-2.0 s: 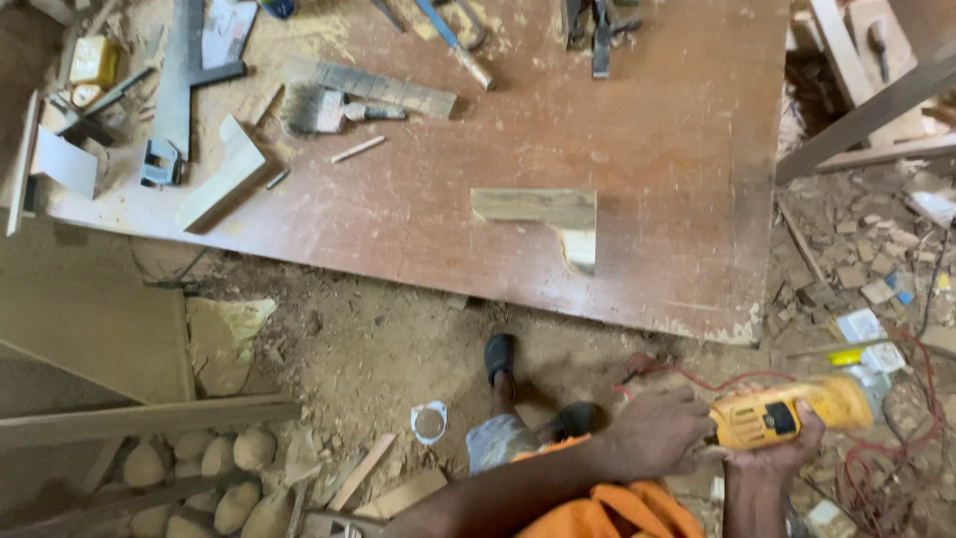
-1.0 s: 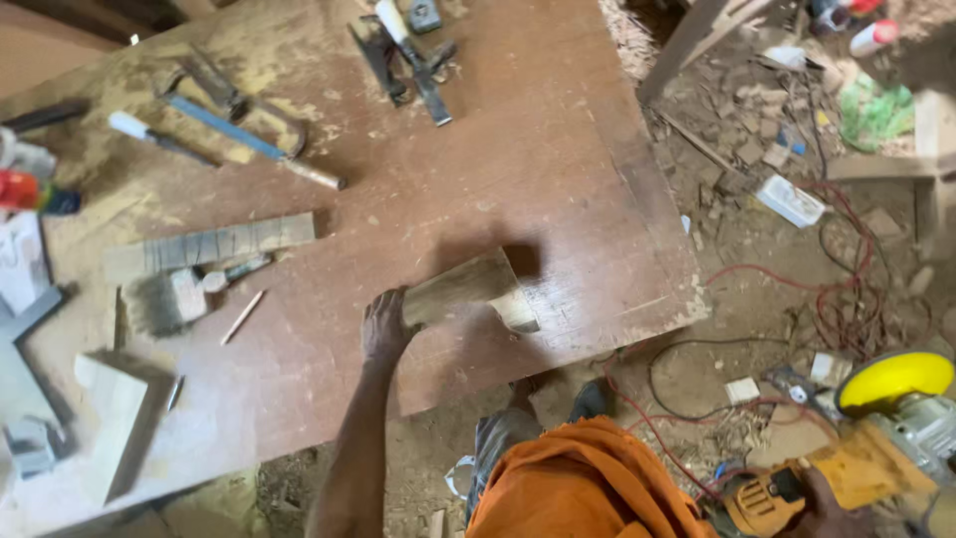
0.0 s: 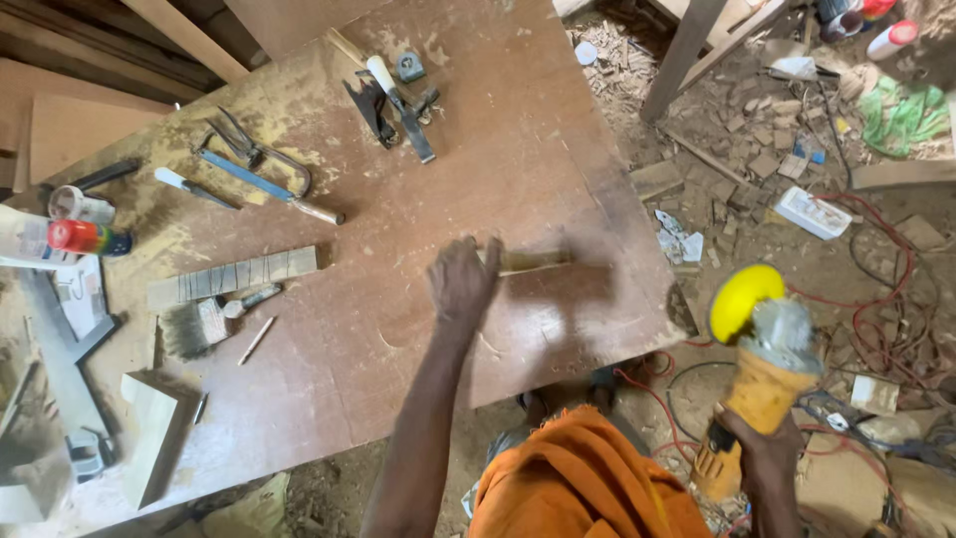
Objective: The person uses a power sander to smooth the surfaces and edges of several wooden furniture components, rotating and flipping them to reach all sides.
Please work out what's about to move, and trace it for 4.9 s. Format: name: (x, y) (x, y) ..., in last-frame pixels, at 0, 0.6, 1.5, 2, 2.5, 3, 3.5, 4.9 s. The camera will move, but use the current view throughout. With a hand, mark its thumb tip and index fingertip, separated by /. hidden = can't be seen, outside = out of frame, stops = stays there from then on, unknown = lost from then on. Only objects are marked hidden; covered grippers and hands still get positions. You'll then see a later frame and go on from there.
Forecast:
orange power sander with yellow disc: (762, 383) (730, 340) (737, 334) (657, 285) (649, 282) (674, 273) (688, 276) (717, 292)
curved L-shaped wooden piece: (518, 262) (558, 270) (611, 259) (588, 271) (589, 273) (590, 268) (597, 263) (585, 266)
left hand: (499, 233)/(475, 252) (523, 275)/(504, 257) (561, 285)/(544, 263) (553, 291)/(534, 276) (559, 295)/(542, 271) (552, 295)/(533, 272) (557, 293)/(538, 269) (541, 312)/(520, 292)
right hand: (722, 411)/(743, 390) (716, 385)/(716, 371) (721, 374)/(735, 360) (658, 332)/(674, 300) (651, 331)/(667, 296) (668, 320)/(709, 287) (683, 324)/(705, 293) (706, 336)/(725, 319)

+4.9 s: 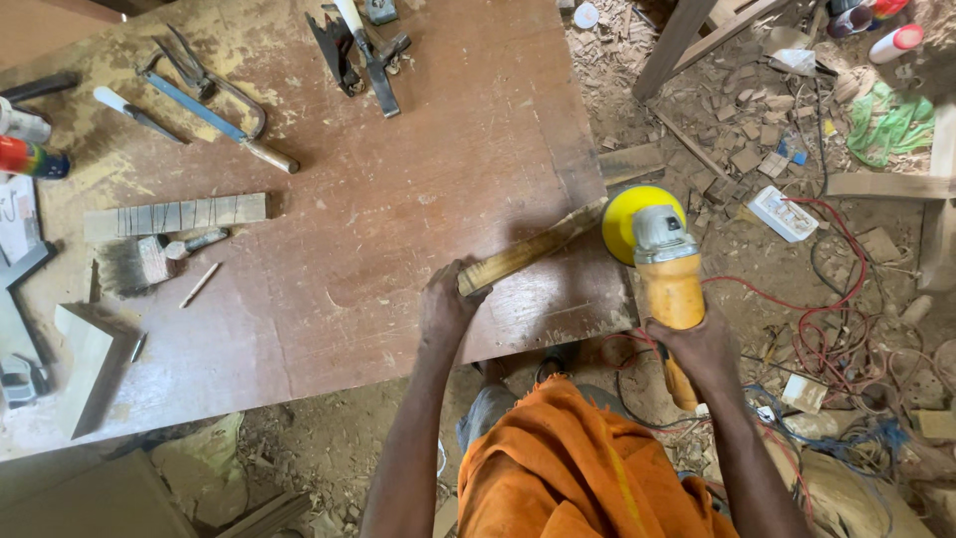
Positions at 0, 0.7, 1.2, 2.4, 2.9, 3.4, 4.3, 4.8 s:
orange power sander with yellow disc: (668, 284) (618, 275) (665, 255) (697, 323) (731, 351) (736, 375) (643, 309) (558, 257)
curved L-shaped wooden piece: (532, 248) (526, 252) (521, 256) (506, 297) (512, 263) (516, 276) (524, 230) (514, 224)
left hand: (490, 289)/(470, 267) (496, 291)/(478, 261) (484, 292)/(468, 263) (499, 350)/(479, 317) (529, 309)/(494, 286) (518, 233)/(491, 173) (477, 248)/(464, 229) (466, 248)/(451, 224)
right hand: (649, 327)/(673, 311) (618, 329)/(649, 286) (656, 302)/(675, 271) (673, 368)/(684, 345) (700, 390)/(715, 371) (703, 410)/(725, 388) (625, 352)/(643, 326) (555, 299)/(571, 276)

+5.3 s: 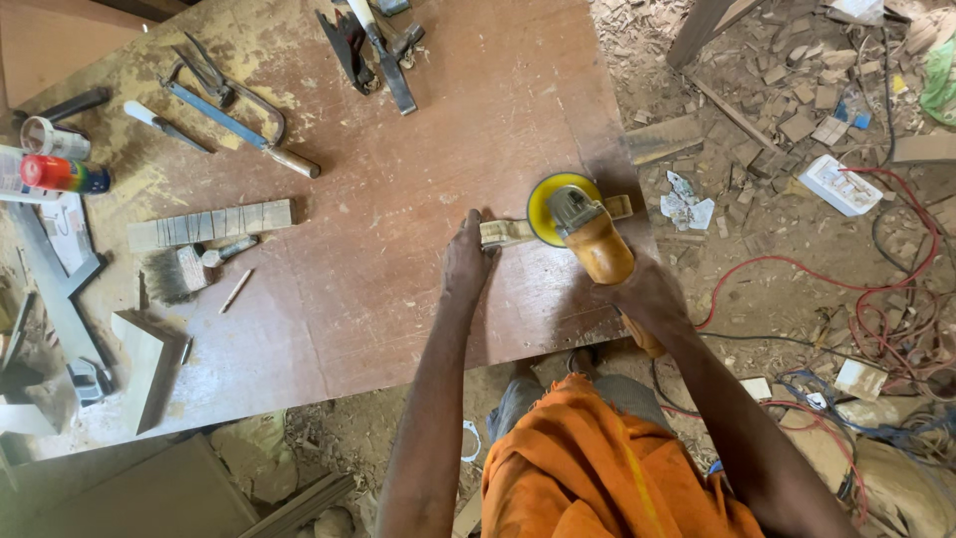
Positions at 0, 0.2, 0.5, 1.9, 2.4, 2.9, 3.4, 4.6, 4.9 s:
orange power sander with yellow disc: (596, 248) (616, 245) (664, 241) (611, 262) (593, 261) (594, 258) (655, 250) (612, 253) (650, 246)
right hand: (591, 295)/(612, 255) (609, 292)/(644, 252) (649, 287)/(681, 261) (605, 314)/(636, 277) (589, 304)/(612, 268) (586, 303)/(614, 270) (639, 296)/(671, 270) (603, 301)/(637, 273) (635, 294)/(670, 265)

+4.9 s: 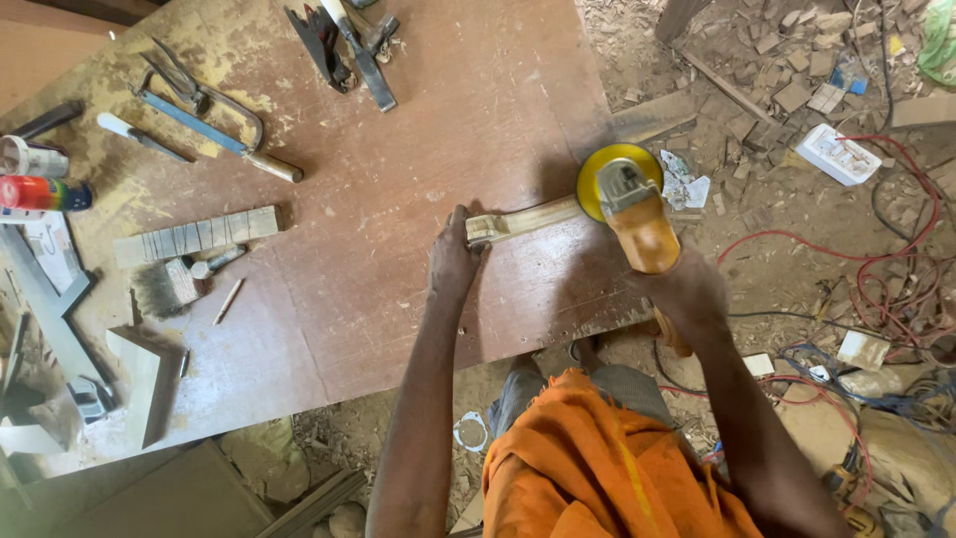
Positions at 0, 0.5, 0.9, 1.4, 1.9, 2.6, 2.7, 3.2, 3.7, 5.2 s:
orange power sander with yellow disc: (642, 232) (593, 252) (602, 251) (666, 238) (593, 248) (650, 226) (668, 227) (596, 250) (620, 243) (672, 225)
right hand: (629, 281)/(663, 250) (587, 300)/(616, 264) (595, 302)/(628, 271) (649, 284)/(682, 256) (587, 297)/(620, 262) (640, 278)/(674, 250) (657, 273)/(688, 244) (591, 299)/(623, 267) (615, 295)/(653, 267) (660, 271)/(687, 245)

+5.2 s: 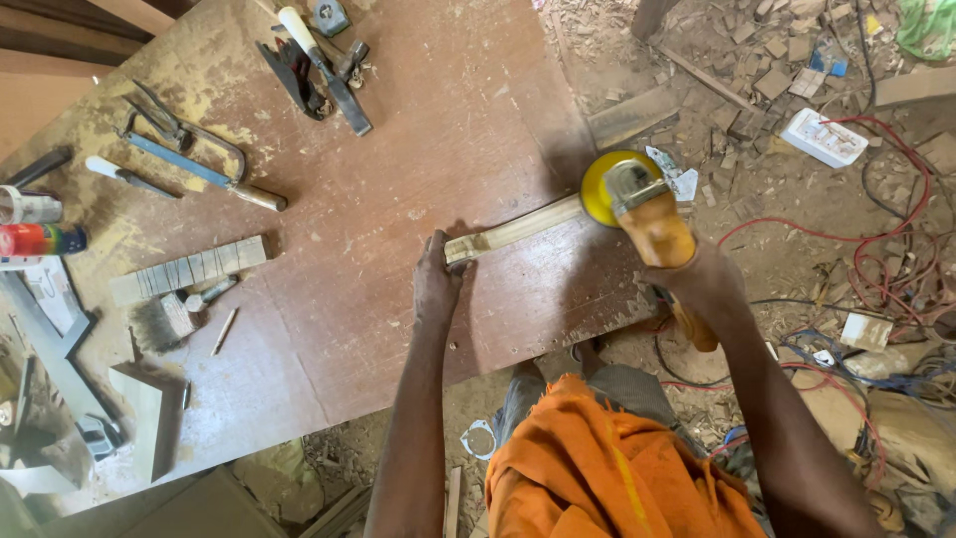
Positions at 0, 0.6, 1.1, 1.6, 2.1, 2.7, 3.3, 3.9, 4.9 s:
orange power sander with yellow disc: (653, 230) (608, 254) (658, 235) (621, 263) (577, 267) (643, 252) (560, 258) (562, 258) (568, 268)
right hand: (645, 278)/(670, 249) (606, 305)/(636, 266) (655, 283)/(675, 264) (619, 314)/(650, 284) (578, 316)/(611, 276) (635, 301)/(664, 269) (562, 305)/(584, 266) (564, 307)/(590, 266) (571, 315)/(592, 279)

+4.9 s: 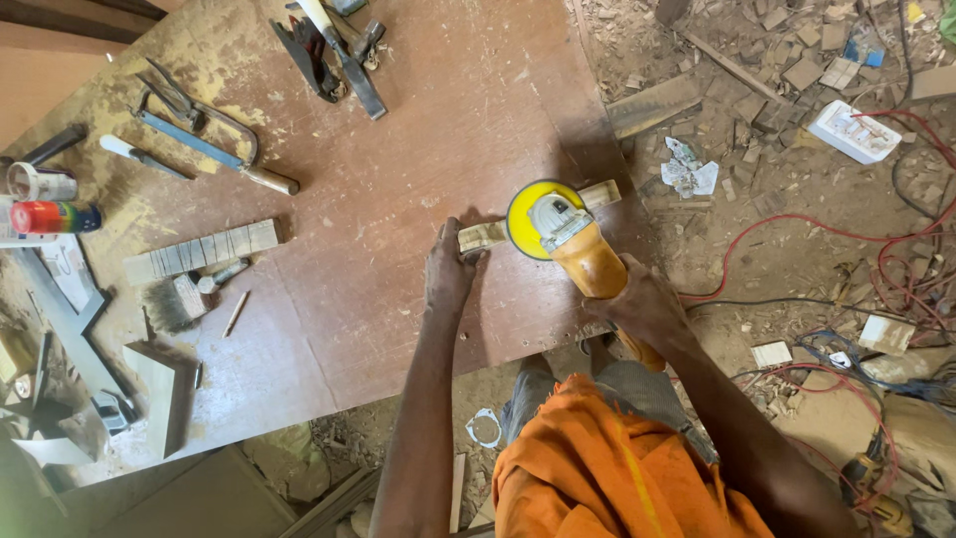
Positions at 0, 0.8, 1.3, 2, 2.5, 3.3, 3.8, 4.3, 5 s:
orange power sander with yellow disc: (584, 259) (604, 254) (580, 251) (599, 249) (666, 237) (683, 236) (626, 256) (678, 254) (763, 278)
curved L-shaped wooden piece: (533, 220) (531, 221) (534, 218) (532, 222) (536, 218) (537, 220) (535, 223) (536, 227) (573, 206)
left hand: (484, 251)/(462, 225) (482, 251)/(462, 232) (484, 252)/(465, 231) (485, 252)/(462, 227) (485, 250)/(465, 232) (483, 255)/(463, 237) (483, 254)/(464, 238) (486, 256)/(461, 231) (512, 244)/(501, 229)
right hand: (585, 308)/(608, 271) (602, 310)/(635, 269) (583, 300)/(605, 262) (595, 304)/(628, 261) (650, 283)/(687, 251) (669, 282)/(699, 255) (618, 308)/(651, 278) (660, 297)/(697, 269) (760, 315)/(762, 297)

